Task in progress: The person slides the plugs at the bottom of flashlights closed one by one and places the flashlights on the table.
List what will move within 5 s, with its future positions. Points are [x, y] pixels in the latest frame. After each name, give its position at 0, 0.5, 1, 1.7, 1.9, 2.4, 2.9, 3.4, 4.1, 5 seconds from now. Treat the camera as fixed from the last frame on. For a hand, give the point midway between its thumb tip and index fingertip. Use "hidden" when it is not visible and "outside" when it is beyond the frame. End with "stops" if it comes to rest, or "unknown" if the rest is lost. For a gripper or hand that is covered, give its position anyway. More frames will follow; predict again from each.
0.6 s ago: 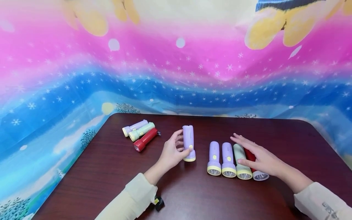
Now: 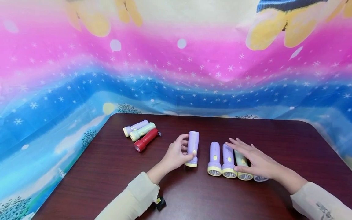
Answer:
purple flashlight with yellow rim: [193, 149] [197, 153] [202, 153] [203, 156] stops
left hand: [195, 146] [199, 150] [204, 149] [206, 152] [205, 151] [202, 152] [197, 148] [173, 133] [150, 127] [151, 133]

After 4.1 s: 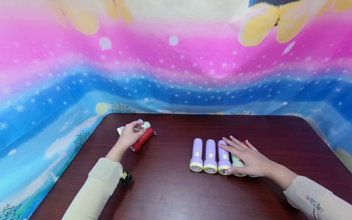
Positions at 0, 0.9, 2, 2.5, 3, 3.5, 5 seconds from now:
red flashlight: [143, 139] [143, 140] [147, 143] [147, 143] [148, 142] [151, 141] [162, 137]
left hand: [145, 127] [146, 133] [149, 137] [150, 135] [150, 134] [153, 133] [164, 129]

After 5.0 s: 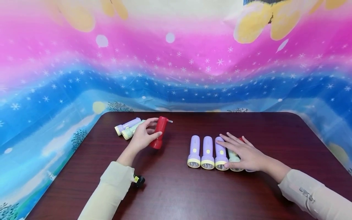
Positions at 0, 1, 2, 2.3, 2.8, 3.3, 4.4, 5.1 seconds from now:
red flashlight: [159, 133] [170, 132] [179, 131] [181, 129] [187, 132] [192, 132] [197, 134] [197, 135]
left hand: [162, 126] [171, 125] [179, 123] [182, 122] [188, 124] [193, 125] [198, 127] [198, 127]

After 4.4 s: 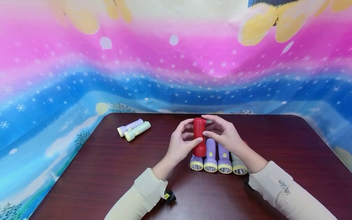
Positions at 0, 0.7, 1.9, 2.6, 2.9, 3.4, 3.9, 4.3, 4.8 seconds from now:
red flashlight: [200, 137] [200, 138] [201, 140] [202, 141] [203, 142] [202, 143] [199, 142] [193, 141] [184, 139]
left hand: [201, 129] [201, 130] [203, 132] [204, 134] [205, 135] [204, 136] [200, 135] [195, 134] [186, 131]
right hand: [205, 126] [204, 127] [205, 129] [205, 130] [206, 131] [206, 132] [203, 131] [207, 129] [223, 131]

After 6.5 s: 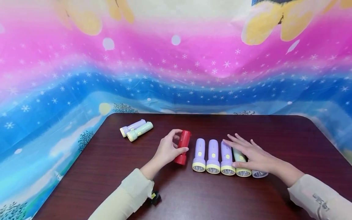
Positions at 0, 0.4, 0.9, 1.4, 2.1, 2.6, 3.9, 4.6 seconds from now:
red flashlight: [183, 147] [185, 150] [186, 152] stops
left hand: [187, 140] [189, 143] [191, 146] [191, 147] [187, 144] [168, 138] [136, 124] [139, 127]

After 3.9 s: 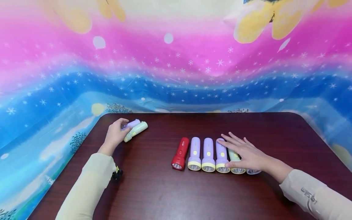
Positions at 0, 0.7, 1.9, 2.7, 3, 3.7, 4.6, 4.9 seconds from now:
pale green flashlight: [135, 131] [136, 130] [139, 133] [141, 134] [142, 135] [146, 132] [157, 131] [161, 130]
left hand: [130, 124] [133, 128] [140, 131] [144, 133] [144, 132] [148, 129] [159, 129] [164, 127]

